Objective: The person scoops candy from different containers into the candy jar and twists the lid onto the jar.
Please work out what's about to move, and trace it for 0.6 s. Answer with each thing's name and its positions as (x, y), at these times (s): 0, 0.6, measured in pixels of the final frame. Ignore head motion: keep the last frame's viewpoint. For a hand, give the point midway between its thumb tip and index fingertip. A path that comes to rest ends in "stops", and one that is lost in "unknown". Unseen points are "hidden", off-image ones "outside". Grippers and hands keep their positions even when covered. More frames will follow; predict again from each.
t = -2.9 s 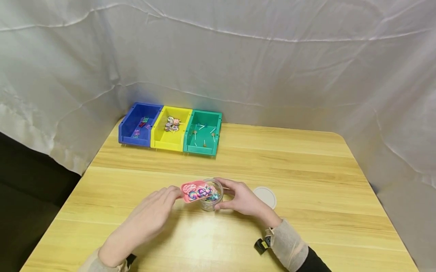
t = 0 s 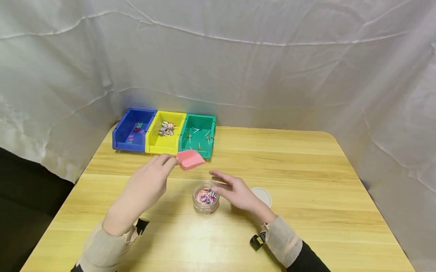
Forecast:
pink plastic scoop: (190, 159) (189, 138)
left hand: (173, 168) (178, 146)
right hand: (213, 180) (217, 143)

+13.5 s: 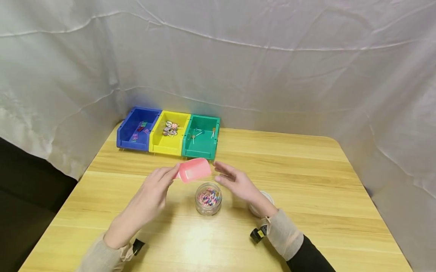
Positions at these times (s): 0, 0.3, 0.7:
pink plastic scoop: (194, 170) (183, 154) (165, 135)
left hand: (175, 173) (167, 161) (151, 144)
right hand: (217, 170) (222, 149) (220, 135)

